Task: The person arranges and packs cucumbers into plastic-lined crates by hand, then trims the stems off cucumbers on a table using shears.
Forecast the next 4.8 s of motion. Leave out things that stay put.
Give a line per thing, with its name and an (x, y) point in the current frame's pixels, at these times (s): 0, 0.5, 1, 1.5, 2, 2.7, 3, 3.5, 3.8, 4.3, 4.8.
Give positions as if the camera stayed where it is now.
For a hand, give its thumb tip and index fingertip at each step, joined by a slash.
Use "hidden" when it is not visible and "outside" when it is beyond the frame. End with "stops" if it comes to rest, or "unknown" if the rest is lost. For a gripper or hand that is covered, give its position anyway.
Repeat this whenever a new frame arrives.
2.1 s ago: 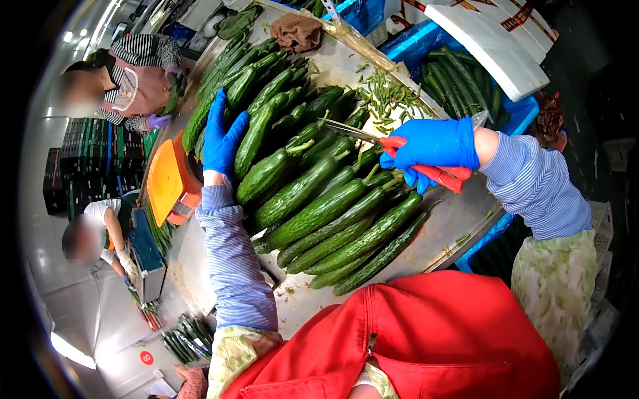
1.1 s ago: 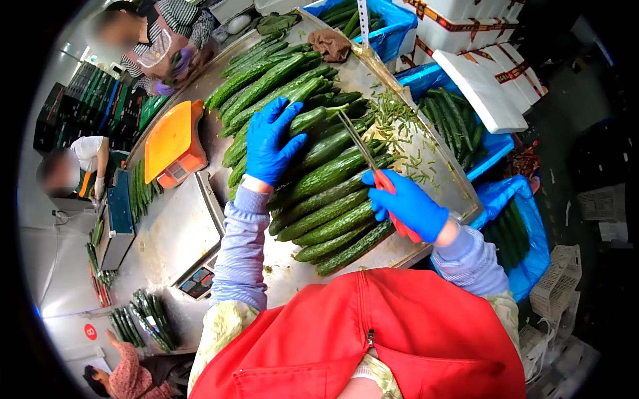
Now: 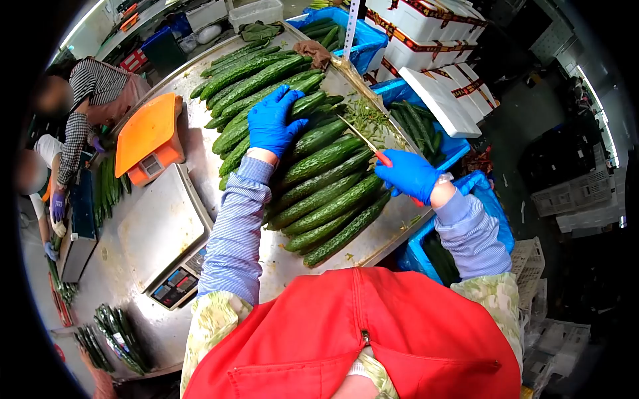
red-handled shears: (381, 158) (365, 149) (361, 153) (364, 153) (393, 168) (391, 154) (383, 149) (393, 148) (405, 161) (403, 146) (395, 142)
right hand: (376, 170)/(382, 176) (360, 161)/(365, 165) (356, 164)/(359, 166) (358, 164)/(362, 167) (384, 177)/(388, 186) (382, 164)/(386, 170) (378, 159)/(385, 165) (387, 156)/(384, 160) (407, 160)/(399, 168) (402, 148)/(399, 163) (393, 145)/(392, 158)

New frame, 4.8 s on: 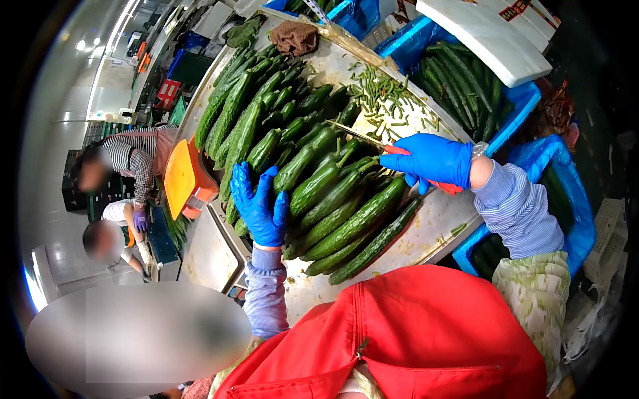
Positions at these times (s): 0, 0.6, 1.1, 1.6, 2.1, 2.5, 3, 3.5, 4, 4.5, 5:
red-handled shears: (392, 151) (386, 145) (365, 135) (369, 137) (384, 131) (404, 149) (406, 152) (404, 155) (408, 131) (383, 129) (391, 128)
right hand: (381, 164)/(396, 172) (376, 148)/(394, 168) (356, 141)/(380, 159) (358, 144)/(379, 162) (370, 139)/(391, 158) (386, 152)/(412, 171) (382, 151)/(402, 170) (387, 159)/(398, 170) (397, 136)/(414, 152) (376, 139)/(400, 150) (380, 134)/(402, 150)

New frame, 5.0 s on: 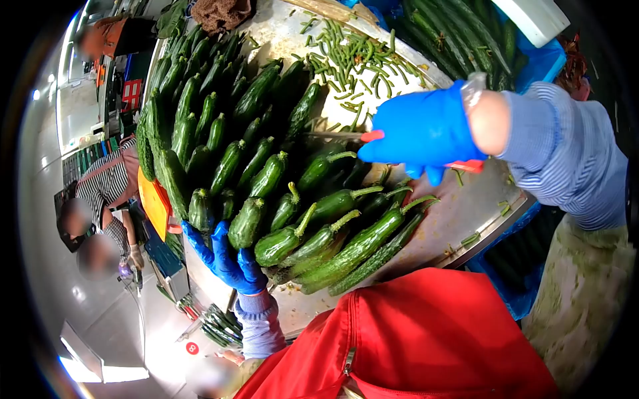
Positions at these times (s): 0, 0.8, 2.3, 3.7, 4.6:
red-handled shears: (375, 138) (374, 133) (445, 166) (438, 191) (433, 191)
right hand: (359, 159)/(396, 168) (364, 158)/(395, 158) (438, 185)/(446, 194) (434, 214)/(440, 186) (422, 216)/(430, 206)

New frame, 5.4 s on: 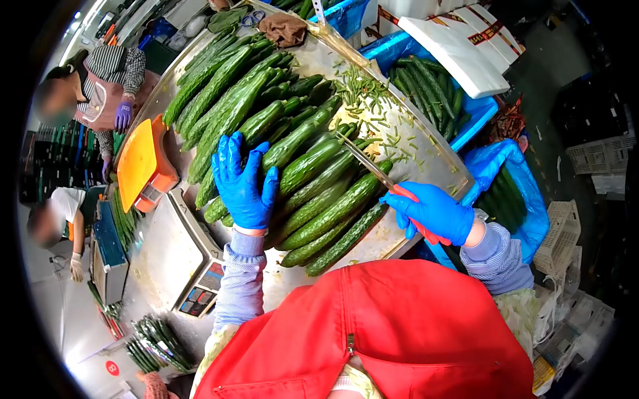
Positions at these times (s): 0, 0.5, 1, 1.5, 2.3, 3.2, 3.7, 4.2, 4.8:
red-handled shears: (393, 188) (409, 171) (393, 154) (419, 179) (400, 186) (403, 193) (405, 210) (400, 198) (404, 195)
right hand: (390, 200)/(393, 211) (400, 184)/(410, 189) (383, 171)/(398, 172) (415, 186)/(406, 199) (391, 190)/(390, 203) (396, 199)/(399, 210) (400, 221)/(398, 220) (392, 208)/(391, 209) (398, 206)/(397, 212)

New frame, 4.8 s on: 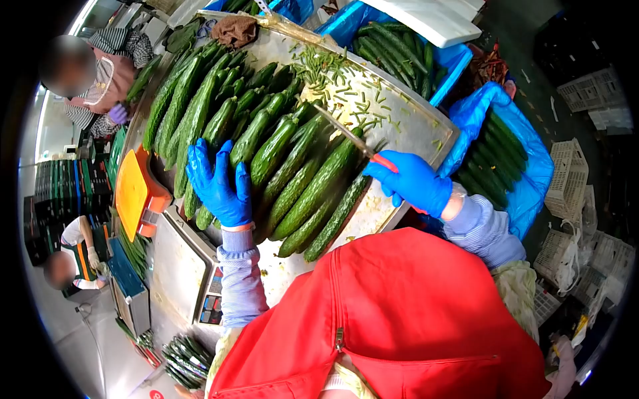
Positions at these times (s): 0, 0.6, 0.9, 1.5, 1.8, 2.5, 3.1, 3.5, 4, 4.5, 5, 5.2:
red-handled shears: (376, 159) (388, 166) (389, 167) (390, 158) (390, 150) (379, 149) (387, 138) (381, 122) (376, 121) (412, 145) (401, 143) (403, 134)
right hand: (370, 170)/(374, 177) (384, 180)/(397, 176) (384, 180)/(397, 176) (383, 170)/(388, 181) (377, 160)/(396, 177) (366, 157)/(384, 172) (380, 148)/(397, 163) (371, 131)/(395, 144) (371, 130)/(388, 144) (410, 153)/(433, 169) (399, 154)/(414, 166) (402, 141)/(419, 157)

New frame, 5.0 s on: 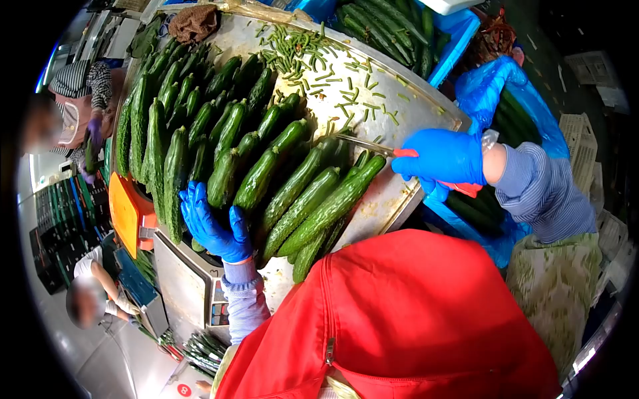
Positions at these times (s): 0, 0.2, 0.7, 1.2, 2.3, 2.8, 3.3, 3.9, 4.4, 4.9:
red-handled shears: (398, 153) (402, 141) (380, 116) (363, 123) (407, 145) (400, 143) (450, 183) (424, 171) (456, 221) (437, 216)
right hand: (396, 170)/(414, 180) (399, 153)/(422, 170) (384, 123)/(409, 126) (354, 133)/(391, 141) (401, 159)/(426, 163) (396, 156)/(411, 159) (446, 197)/(447, 192) (419, 186)/(426, 191) (452, 234)/(447, 234) (432, 231)/(431, 234)

